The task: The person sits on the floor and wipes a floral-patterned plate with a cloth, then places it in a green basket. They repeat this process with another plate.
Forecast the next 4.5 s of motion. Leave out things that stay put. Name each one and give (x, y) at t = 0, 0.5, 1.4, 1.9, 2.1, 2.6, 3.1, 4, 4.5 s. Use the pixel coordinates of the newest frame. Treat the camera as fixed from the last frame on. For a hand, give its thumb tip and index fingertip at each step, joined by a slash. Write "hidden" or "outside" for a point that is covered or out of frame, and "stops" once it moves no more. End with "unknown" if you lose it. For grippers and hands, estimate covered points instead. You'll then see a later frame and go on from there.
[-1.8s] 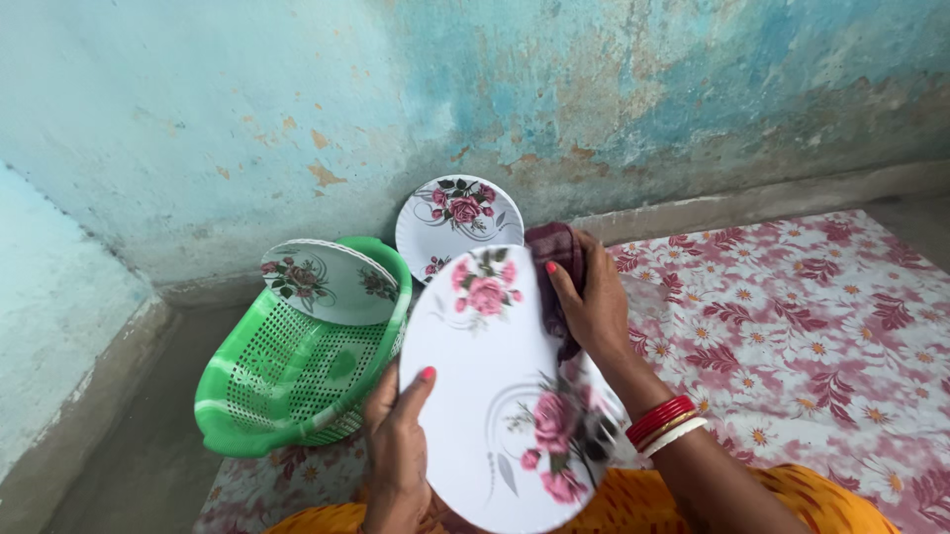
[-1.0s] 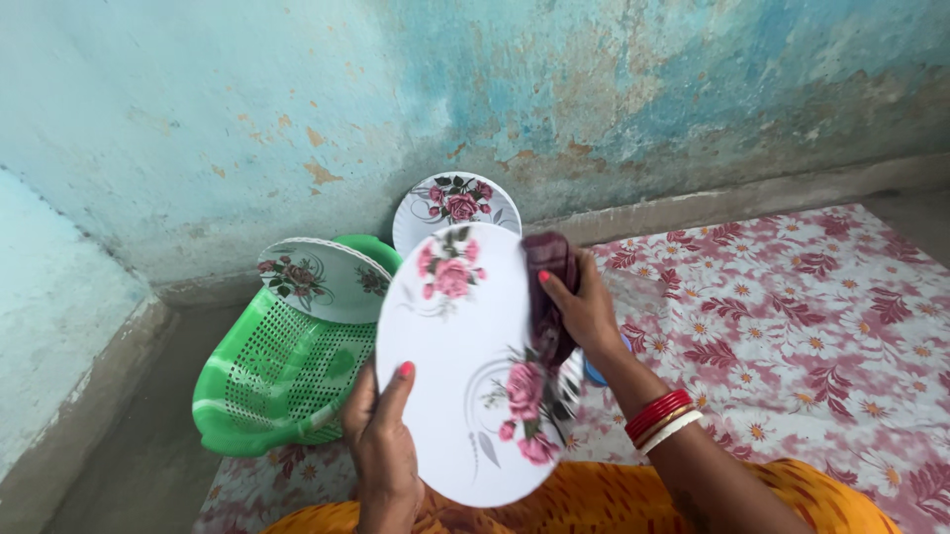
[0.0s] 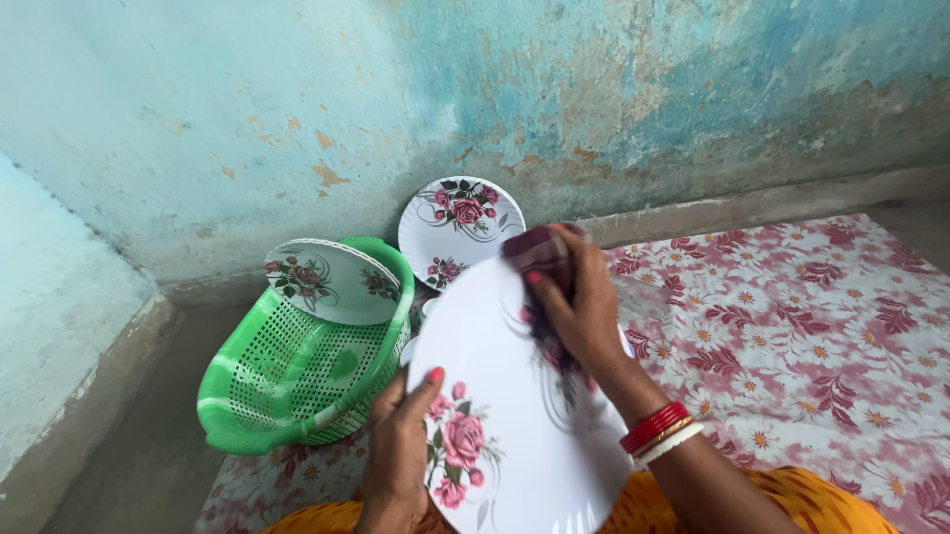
white plate with pink roses: (520, 398) (466, 368) (498, 381) (470, 364) (401, 332) (502, 378) (441, 339) (497, 358) (408, 333)
dark maroon cloth: (540, 270) (494, 289) (421, 341) (522, 281) (476, 304) (433, 320) (501, 284) (523, 267) (393, 367)
left hand: (433, 380)/(456, 368) (358, 359)/(374, 345) (387, 359)/(406, 353) (359, 355)/(384, 344) (289, 363)/(325, 323) (403, 354)/(412, 342) (331, 350)/(359, 328) (393, 354)/(417, 334) (297, 357)/(327, 331)
right hand: (539, 278)/(557, 231) (512, 301)/(522, 261) (441, 374)/(425, 342) (533, 296)/(525, 266) (483, 325)/(476, 297) (453, 353)/(441, 320) (515, 303)/(508, 272) (533, 277)/(529, 242) (424, 399)/(407, 367)

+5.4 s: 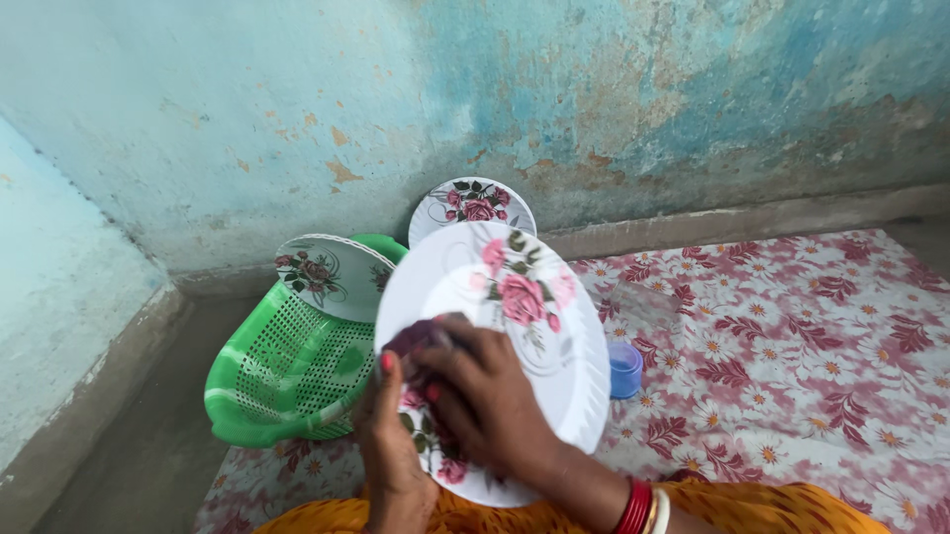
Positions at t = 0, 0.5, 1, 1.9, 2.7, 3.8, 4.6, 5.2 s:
white plate with pink roses: (491, 363) (545, 397) (448, 340) (476, 350) (503, 365) (500, 357) (496, 365) (487, 357)
dark maroon cloth: (422, 350) (525, 280) (502, 301) (474, 310) (573, 302) (556, 286) (442, 379) (529, 358)
left hand: (382, 356)/(420, 346) (459, 367)/(478, 355) (349, 349)/(366, 325) (381, 353)/(394, 331) (438, 370)/(445, 348) (394, 358)/(401, 342) (388, 368)/(419, 350) (366, 365)/(391, 362)
right hand: (443, 390)/(430, 352) (532, 302)/(537, 262) (507, 325)/(509, 288) (486, 336)/(483, 296) (568, 282)/(589, 251) (552, 277)/(596, 210) (443, 393)/(429, 336) (491, 364)/(472, 299)

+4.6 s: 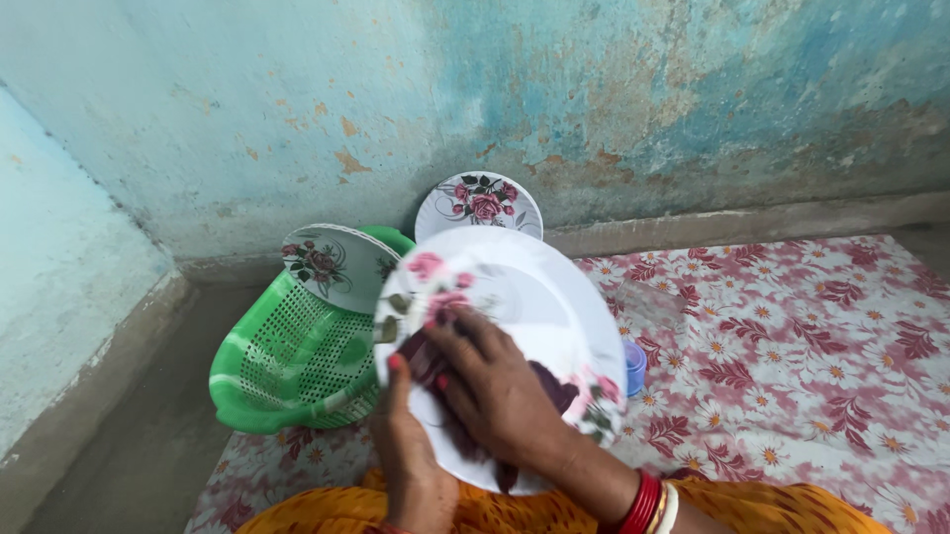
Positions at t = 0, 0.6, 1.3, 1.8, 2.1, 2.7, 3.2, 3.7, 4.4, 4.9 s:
white plate with pink roses: (499, 359) (489, 350) (554, 386) (445, 335) (465, 345) (459, 341) (473, 344) (468, 346) (446, 334) (520, 371)
dark maroon cloth: (445, 371) (532, 352) (531, 289) (460, 338) (481, 326) (507, 309) (446, 324) (434, 332) (504, 306) (446, 324)
left hand: (391, 359)/(422, 343) (369, 356)/(394, 354) (445, 359)/(456, 361) (335, 346)/(359, 334) (355, 345)/(384, 336) (350, 354)/(374, 340) (367, 350)/(391, 334) (362, 345)/(385, 331) (344, 346)/(368, 337) (417, 353)/(441, 349)
right hand: (446, 385)/(433, 328) (494, 357)/(476, 292) (536, 295)/(546, 285) (463, 375)/(459, 329) (483, 350)/(494, 279) (512, 331)/(526, 270) (454, 380)/(442, 312) (450, 387)/(435, 326) (503, 324)/(508, 268) (457, 380)/(448, 317)

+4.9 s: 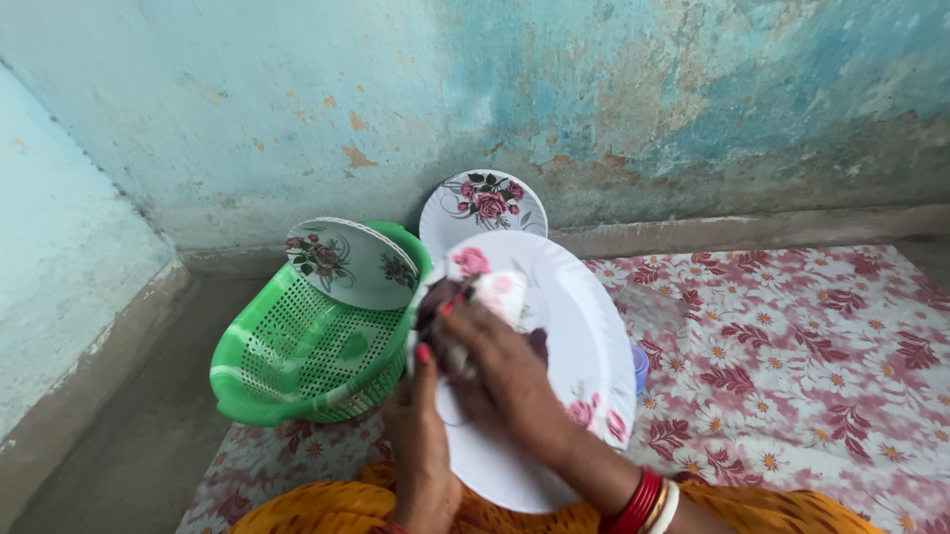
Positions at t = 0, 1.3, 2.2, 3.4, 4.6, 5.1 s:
white plate with pink roses: (521, 371) (515, 356) (504, 364) (507, 345) (450, 334) (542, 376)
dark maroon cloth: (448, 323) (595, 277) (587, 267) (606, 270) (457, 320) (530, 259)
left hand: (418, 351)/(443, 348) (437, 352)/(457, 365) (412, 354)/(434, 355) (423, 351)/(446, 342) (351, 348)/(365, 330) (446, 362)/(476, 394)
right hand: (459, 379)/(451, 316) (584, 270)/(613, 222) (573, 268)/(604, 213) (594, 262)/(628, 216) (449, 380)/(460, 306) (526, 302)/(550, 242)

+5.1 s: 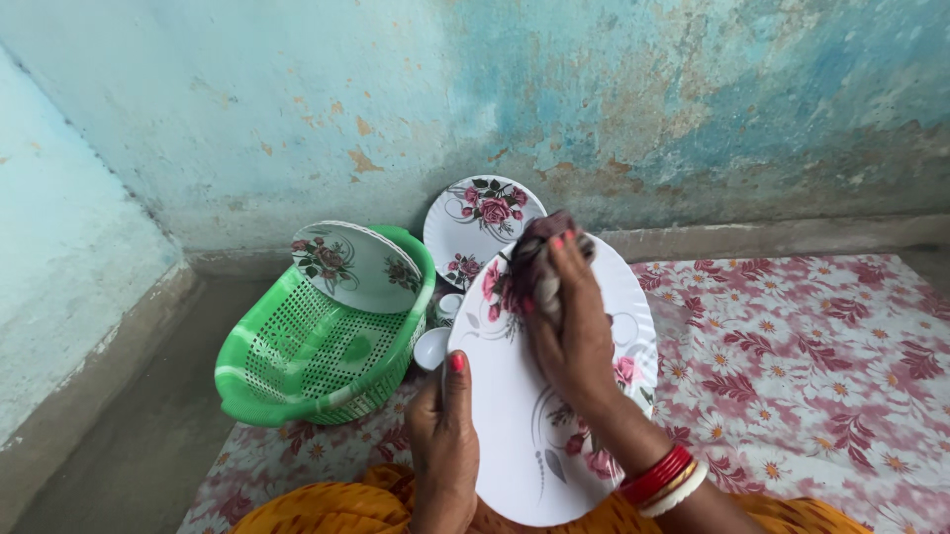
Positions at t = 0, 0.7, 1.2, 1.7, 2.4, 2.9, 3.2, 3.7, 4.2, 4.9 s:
white plate with pink roses: (551, 378) (436, 327) (549, 374) (444, 320) (559, 378) (533, 366) (552, 401) (519, 364) (441, 318) (504, 350)
dark maroon cloth: (540, 263) (452, 332) (534, 266) (503, 297) (547, 258) (619, 269) (572, 267) (606, 261) (502, 293) (559, 256)
left hand: (456, 362)/(484, 394) (326, 348)/(360, 332) (450, 362)/(471, 411) (334, 347)/(368, 328) (460, 361)/(477, 417) (454, 356)/(476, 377) (475, 367)/(486, 396) (432, 356)/(454, 365) (344, 346)/(361, 330) (416, 357)/(429, 354)
right hand: (536, 305)/(560, 246) (447, 390)/(458, 322) (524, 308)/(552, 245) (493, 340)/(511, 278) (537, 304)/(561, 241) (604, 264)/(639, 210) (575, 287)/(587, 226) (596, 259)/(635, 201) (492, 345)/(509, 276) (546, 293)/(569, 234)

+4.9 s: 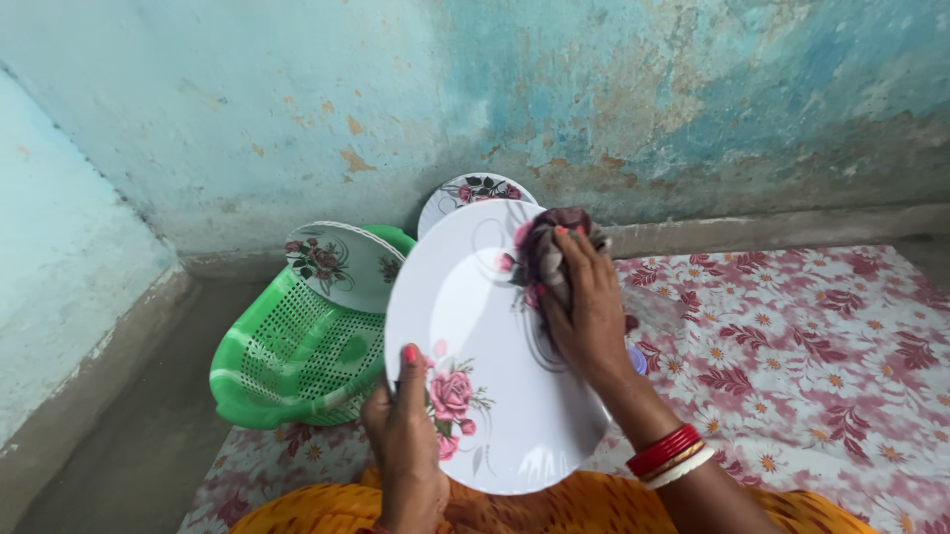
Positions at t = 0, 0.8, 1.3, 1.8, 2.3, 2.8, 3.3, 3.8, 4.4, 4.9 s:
white plate with pink roses: (500, 347) (458, 316) (425, 329) (394, 332) (427, 346) (395, 350) (431, 365) (421, 362) (461, 374) (434, 368)
dark maroon cloth: (554, 252) (587, 277) (523, 271) (417, 245) (338, 292) (427, 298) (347, 321) (453, 296) (379, 313) (487, 289)
left hand: (411, 355)/(425, 352) (368, 332)/(376, 363) (333, 351)/(368, 344) (300, 367)/(341, 345) (323, 362)/(372, 349) (293, 375)/(345, 357) (320, 373)/(372, 355) (315, 372)/(367, 358) (351, 370)/(398, 357) (333, 369)/(387, 356)
right hand: (541, 290)/(564, 230) (570, 282)/(604, 223) (516, 279)/(534, 216) (411, 296)/(397, 242) (342, 345)/(323, 298) (422, 339)/(418, 291) (349, 373)/(330, 323) (444, 330)/(443, 280) (373, 364)/(361, 310) (474, 326)/(479, 277)

